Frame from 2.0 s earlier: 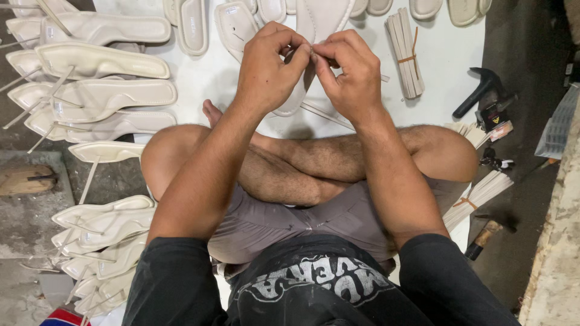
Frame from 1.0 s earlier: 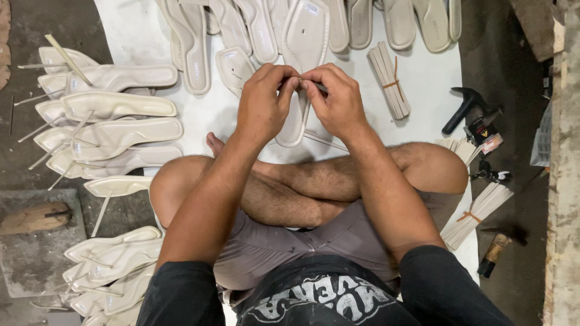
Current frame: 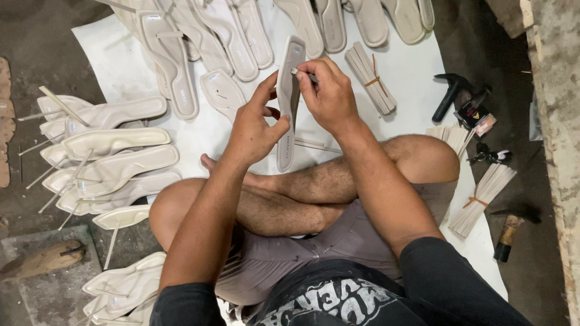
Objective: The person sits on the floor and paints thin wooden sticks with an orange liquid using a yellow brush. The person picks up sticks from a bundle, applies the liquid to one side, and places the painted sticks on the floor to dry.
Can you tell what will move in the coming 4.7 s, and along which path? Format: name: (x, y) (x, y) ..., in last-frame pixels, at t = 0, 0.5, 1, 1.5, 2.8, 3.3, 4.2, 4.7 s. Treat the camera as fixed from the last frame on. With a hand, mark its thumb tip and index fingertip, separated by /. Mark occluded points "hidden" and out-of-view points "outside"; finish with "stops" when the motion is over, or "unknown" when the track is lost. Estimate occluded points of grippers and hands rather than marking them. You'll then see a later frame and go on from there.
cream sandal insole: (288, 101) (288, 101) (297, 78) (284, 79) (170, 196) outside hidden hidden
cream sandal insole: (228, 100) (228, 100) (228, 100) (228, 100) (228, 100) (228, 100) (231, 109) (240, 91)
thin cream strap: hidden hidden hidden hidden hidden (304, 148) (276, 96) (289, 117)
left hand: (289, 117)/(279, 65) (288, 119)/(278, 67) (283, 119)/(296, 71) (277, 87)/(277, 70) (151, 199)/(126, 183) outside (240, 99)/(201, 82) (239, 91)/(236, 75)
right hand: (298, 74)/(302, 69) (297, 77)/(300, 70) (308, 70)/(313, 62) (296, 83)/(300, 70) (311, 88)/(310, 93) (309, 153)/(315, 144) (287, 115)/(283, 106) (285, 105)/(283, 99)

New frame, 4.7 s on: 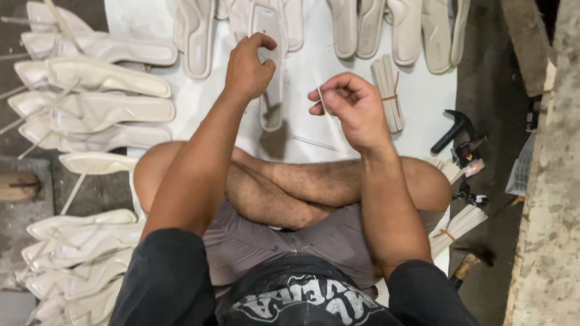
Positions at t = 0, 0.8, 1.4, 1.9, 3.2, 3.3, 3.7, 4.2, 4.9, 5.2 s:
cream sandal insole: (269, 65) (315, 89) (315, 103) (333, 85) (337, 80) (333, 76) (172, 187) outside hidden hidden
thin cream strap: (325, 107) (325, 86) (331, 87) (344, 88) (336, 80) (338, 81) (181, 240) outside hidden hidden
thin metal threading rod: (316, 143) (316, 143) (316, 143) (316, 143) (316, 143) (316, 143) (316, 143) (316, 143) (329, 103) hidden
left hand: (269, 65)/(270, 48) (321, 84)/(320, 86) (320, 107)/(325, 66) (323, 115)/(335, 74) (336, 102)/(335, 52) (324, 94)/(326, 48) (145, 192)/(126, 166) (109, 321)/outside (267, 133)/(254, 110) (276, 145)/(270, 128)
right hand: (326, 94)/(325, 87) (326, 91)/(330, 85) (334, 90)/(337, 84) (339, 86)/(353, 77) (350, 89)/(346, 91) (351, 87)/(345, 89) unknown

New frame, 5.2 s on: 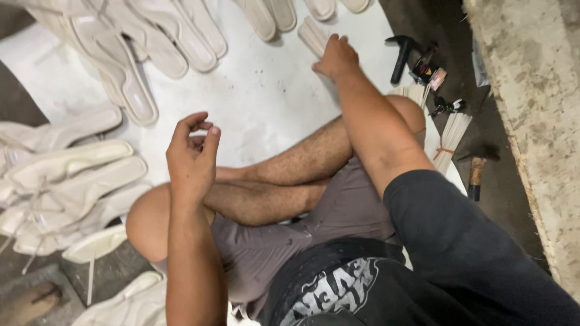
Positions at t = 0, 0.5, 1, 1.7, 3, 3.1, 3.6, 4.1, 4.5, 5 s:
small banded bundle of cream strips: (319, 43) (450, 71) (479, 199) (458, 164) (494, 101) (503, 130) outside stops
small banded bundle of cream strips: (449, 145) (449, 145) (449, 145) (430, 143) (450, 78) (442, 97) (519, 144) stops
large bundle of long cream strips: (414, 96) (414, 96) (414, 96) (414, 96) (504, 75) (503, 98) outside stops
left hand: (216, 132)/(204, 117) (236, 138)/(229, 120) (224, 140)/(214, 127) (176, 150)/(156, 138) (235, 126)/(224, 101) (256, 126)/(248, 97) (435, 151)/(447, 109) outside outside outside
right hand: (314, 68)/(335, 40) (402, 55)/(393, 35) (450, 197)/(465, 189) (410, 164)/(437, 155) (415, 108)/(453, 77) (401, 124)/(433, 88) (429, 213)/(443, 207) (398, 247)/(407, 231) (401, 231)/(411, 222) (422, 222)/(434, 226)

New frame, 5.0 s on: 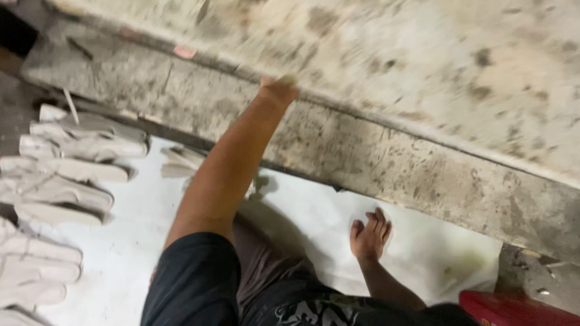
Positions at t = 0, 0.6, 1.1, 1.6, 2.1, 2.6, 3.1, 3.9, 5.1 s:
white tub of orange glue: hidden hidden (234, 243) (156, 315) (76, 310) (76, 310) (76, 310) (122, 262) (190, 273)
yellow brush: hidden hidden (249, 269) outside outside outside outside (111, 262) (196, 256)
black plastic sheet: hidden hidden (234, 242) (155, 313) (94, 317) outside outside (175, 274) (194, 276)
left hand: (299, 80)/(307, 59) (294, 105)/(313, 71) (200, 240)/(232, 207) (157, 310)/(167, 284) (75, 314)/(59, 300) (81, 314)/(62, 302) (100, 275)/(90, 262) (163, 322)/(149, 302) (181, 303)/(153, 298)
right hand: (357, 219)/(371, 210) (363, 243)/(372, 232) (353, 282)/(368, 274) outside (106, 311)/(100, 305) outside outside (142, 269)/(110, 249) (216, 160)/(201, 140)

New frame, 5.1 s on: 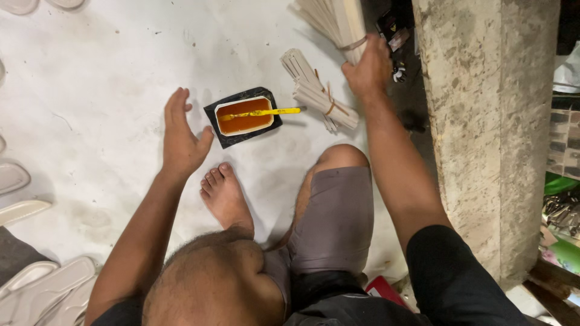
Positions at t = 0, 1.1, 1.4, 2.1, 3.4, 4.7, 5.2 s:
small banded bundle of cream strips: (306, 83) (306, 83) (306, 83) (259, 59) (234, 154) stops
large bundle of long cream strips: (343, 27) (91, 87) (82, 81) (79, 90) (75, 90) (114, 148) outside
left hand: (210, 130)/(184, 89) (83, 102)/(66, 85) (86, 83)/(34, 72) (89, 94)/(52, 84) (94, 108)/(82, 83) (117, 199)/(127, 153) (22, 165)/(10, 157)
right hand: (345, 65)/(367, 35) (258, 89)/(251, 81) (287, 70)/(276, 62) (280, 81)/(286, 55) (334, 126)/(352, 115) (114, 87)/(130, 94) (74, 79)/(111, 50)

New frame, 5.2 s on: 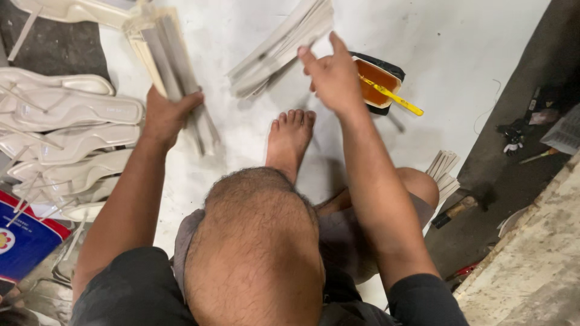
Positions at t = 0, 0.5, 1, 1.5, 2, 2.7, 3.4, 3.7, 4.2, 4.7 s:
large bundle of long cream strips: (172, 77) (278, 121) (267, 105) (273, 100) (298, 83) (279, 57) stops
white tub of orange glue: (373, 83) (373, 83) (373, 83) (373, 83) (373, 83) (373, 83) (373, 83) (373, 83) (390, 91) (377, 87)
yellow brush: (391, 95) (391, 95) (391, 95) (391, 95) (391, 95) (391, 95) (391, 95) (391, 95) (394, 99) (409, 125)
left hand: (202, 98)/(186, 87) (265, 165)/(276, 157) (240, 163)/(250, 152) (265, 144)/(265, 113) (229, 180)/(235, 177) (251, 121)/(255, 119) (13, 100)/outside (241, 59)/(212, 12) (361, 101)/(383, 52) (349, 101)/(363, 52)
right hand: (299, 49)/(323, 35) (288, 89)/(292, 76) (285, 61)/(296, 47) (290, 60)/(301, 48) (334, 32)/(338, 24) (251, 98)/(268, 71) (341, 56)/(324, 60) (303, 84)/(315, 73) (399, 116)/(404, 103) (411, 141)/(407, 135)

